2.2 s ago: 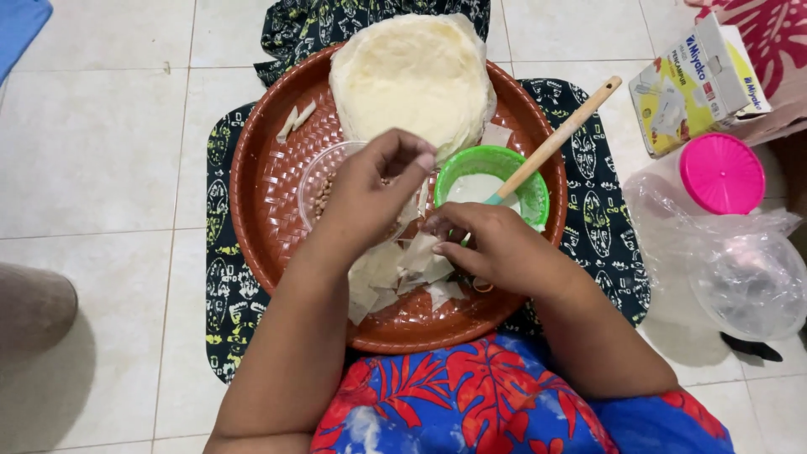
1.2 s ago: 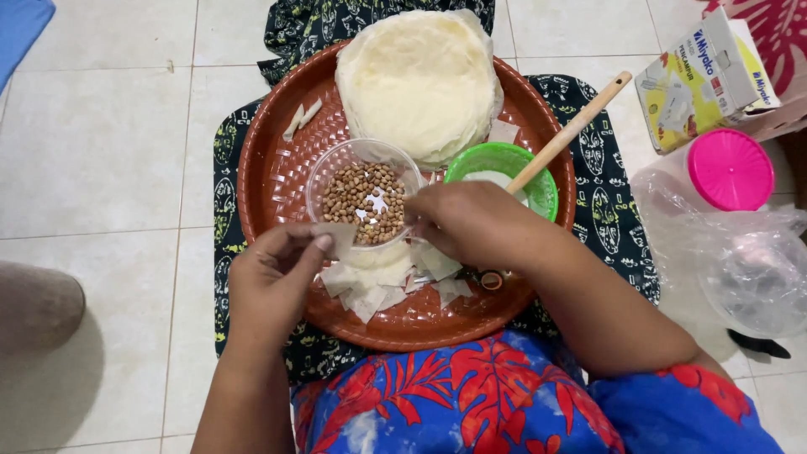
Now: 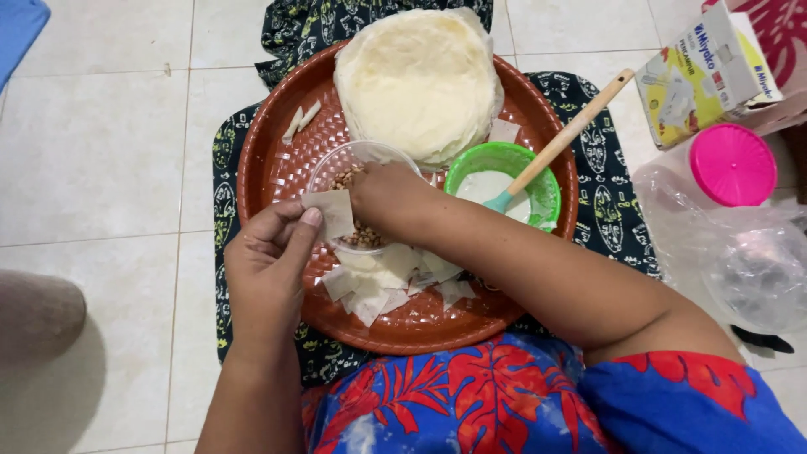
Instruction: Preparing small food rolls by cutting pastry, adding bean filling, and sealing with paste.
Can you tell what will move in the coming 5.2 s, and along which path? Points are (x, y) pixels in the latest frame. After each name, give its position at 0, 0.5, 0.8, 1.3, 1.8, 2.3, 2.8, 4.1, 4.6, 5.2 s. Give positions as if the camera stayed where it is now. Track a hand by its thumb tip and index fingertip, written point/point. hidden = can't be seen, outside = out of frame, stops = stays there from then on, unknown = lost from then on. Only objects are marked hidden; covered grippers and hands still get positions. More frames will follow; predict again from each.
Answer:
small pastry wrapper piece: (328, 213) (437, 154) (433, 159) (433, 168) stops
left hand: (310, 218)/(312, 210) (416, 154)/(419, 144) (417, 158)/(419, 151) (419, 166)/(421, 153) (421, 168)/(424, 151) (420, 173)/(420, 142) (430, 192)/(426, 141) (426, 189)/(429, 142) (430, 183)/(435, 139) (424, 182)/(427, 138)
right hand: (372, 208)/(370, 201) (469, 132)/(470, 124) (459, 163)/(465, 160) (442, 179)/(445, 180) (441, 179)/(444, 181) (441, 183)/(442, 184) (440, 183)/(446, 184) (441, 177)/(447, 184) (444, 169)/(447, 173) (445, 170)/(448, 175)

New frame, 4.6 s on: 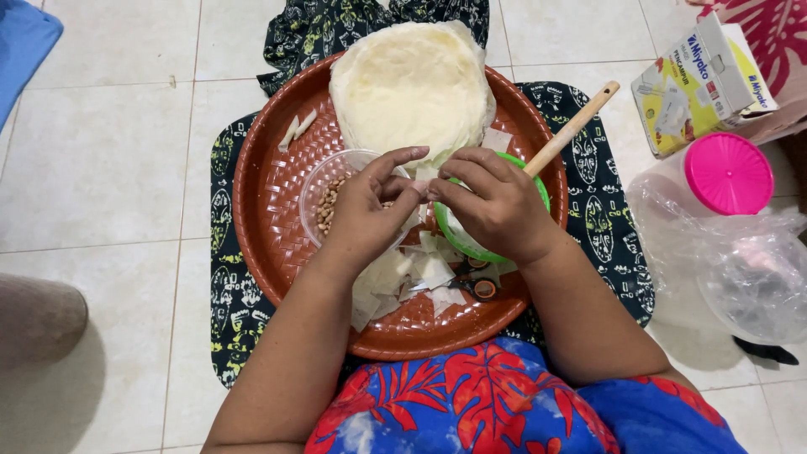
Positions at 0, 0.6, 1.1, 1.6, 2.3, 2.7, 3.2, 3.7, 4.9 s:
small pastry wrapper piece: (425, 180) (424, 181) (423, 185) (424, 187) (423, 191) (431, 201) (429, 190) (435, 180) (388, 150)
left hand: (419, 193)/(423, 151) (414, 192)/(416, 150) (414, 196)/(417, 154) (414, 197)/(420, 159) (424, 205)/(432, 154) (426, 218)/(435, 150) (429, 210)/(423, 133) (433, 194)/(431, 182) (389, 160)/(393, 155)
right hand: (431, 179)/(434, 183) (431, 180)/(434, 185) (429, 187)/(431, 190) (427, 188)/(432, 192) (430, 189)/(433, 184) (429, 208)/(436, 190) (438, 193)/(443, 189) (441, 187)/(446, 184) (566, 110)/(575, 86)

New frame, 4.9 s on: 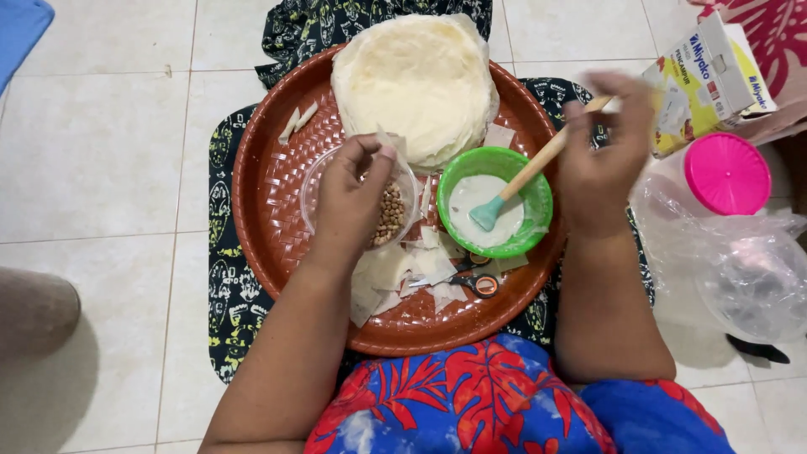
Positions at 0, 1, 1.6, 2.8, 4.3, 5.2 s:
wooden pastry brush with teal head: (546, 154) (614, 161) (627, 163) (659, 150) (540, 152) (540, 152)
small pastry wrapper piece: (391, 145) (454, 193) (462, 199) (460, 197) (459, 192) (455, 188)
left hand: (392, 154)/(396, 150) (447, 201)/(441, 194) (454, 212)/(451, 206) (454, 207)/(450, 200) (452, 199)/(450, 194) (449, 200)/(446, 196)
right hand: (572, 106)/(582, 82) (658, 143)/(648, 134) (663, 153)/(657, 145) (722, 132)/(712, 124) (568, 120)/(604, 84) (462, 193)/(463, 187)

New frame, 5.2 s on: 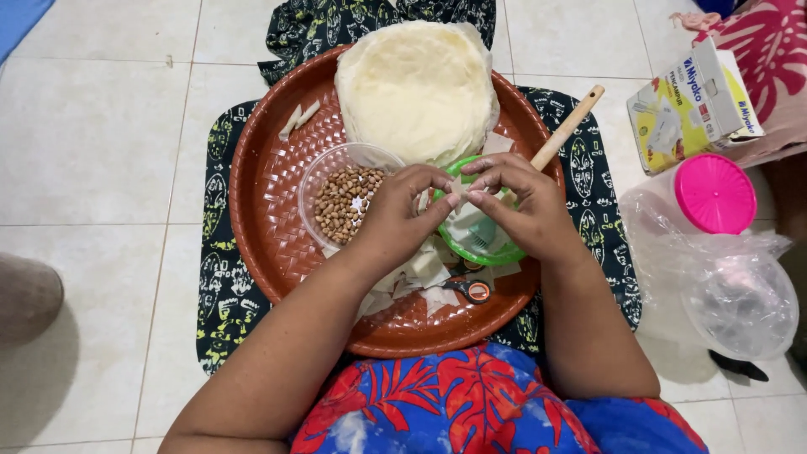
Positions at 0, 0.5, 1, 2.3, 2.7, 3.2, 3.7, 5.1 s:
small pastry wrapper piece: (458, 190) (452, 185) (454, 191) (457, 193) (456, 190) (374, 148) (302, 111) (326, 119)
left hand: (452, 202)/(449, 197) (456, 200)/(443, 194) (463, 206)/(441, 196) (463, 197)/(451, 193) (461, 197)/(447, 194) (393, 157)/(362, 126) (310, 101)/(289, 87) (375, 278)/(385, 259)
right hand: (465, 195)/(466, 190) (458, 193)/(459, 190) (467, 188)/(455, 192) (492, 175)/(454, 193) (489, 179)/(456, 191) (502, 170)/(470, 172) (497, 173)/(470, 177) (475, 183)/(456, 187)

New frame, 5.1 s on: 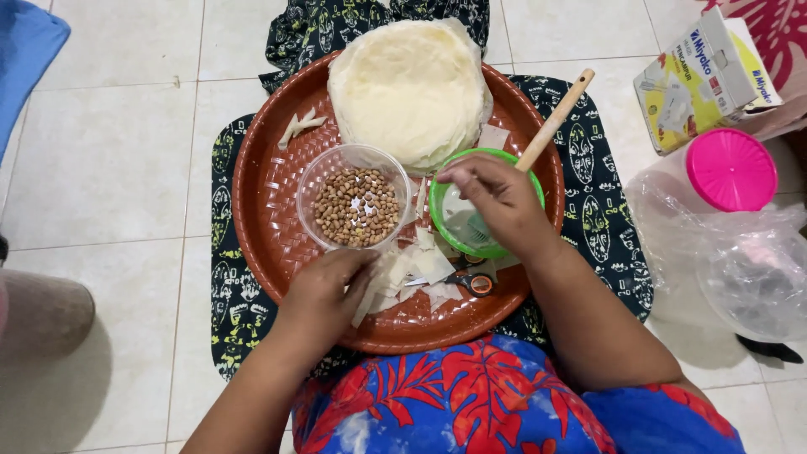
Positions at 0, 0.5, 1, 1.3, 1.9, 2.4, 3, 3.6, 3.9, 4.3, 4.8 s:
small pastry wrapper piece: hidden hidden (319, 234) (336, 217) (375, 169) (409, 184) stops
left hand: (369, 276)/(378, 256) (339, 272)/(342, 245) (307, 233)/(309, 233) (321, 210)/(321, 208) (358, 154)/(361, 153) (403, 172)/(407, 172) stops
right hand: (458, 175)/(441, 180) (380, 212)/(366, 210) (370, 211)/(370, 216) (367, 217)/(369, 220) (417, 180)/(408, 169) (422, 191)/(423, 195) stops

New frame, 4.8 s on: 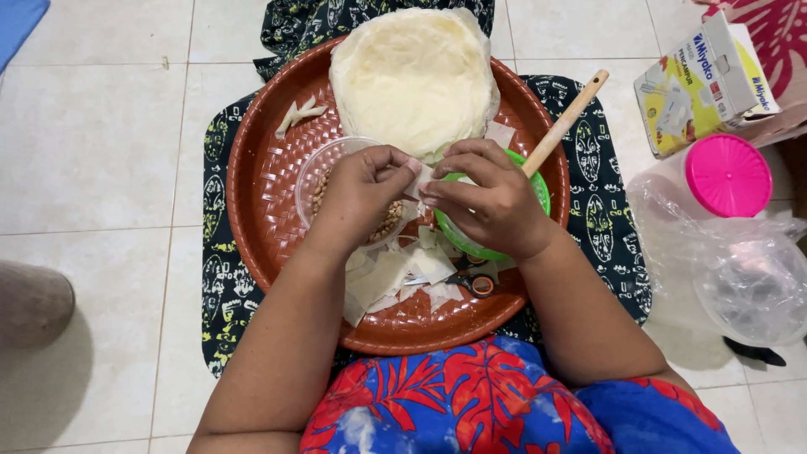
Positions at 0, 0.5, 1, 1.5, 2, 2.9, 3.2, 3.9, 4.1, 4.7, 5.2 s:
small pastry wrapper piece: (420, 180) (419, 179) (427, 178) (425, 176) (424, 178) (425, 177) (424, 177) (426, 183) (425, 187) (432, 191) (439, 177)
left hand: (411, 171)/(416, 168) (413, 171)/(418, 166) (422, 192)/(428, 163) (421, 190)/(429, 153) (420, 189)/(427, 153) (407, 183)/(426, 152) (406, 181)/(424, 149) (427, 200)/(435, 148) (421, 200)/(435, 143) (425, 209)/(446, 139) (439, 197)/(443, 156)
right hand: (426, 190)/(429, 189) (427, 188)/(428, 190) (431, 193)/(437, 189) (431, 189)/(436, 185) (428, 194)/(434, 186) (431, 179)/(431, 185) (429, 179)/(429, 180) (432, 185)/(429, 179) (430, 186)/(433, 168) (434, 198)/(439, 184) (445, 185)/(451, 176)

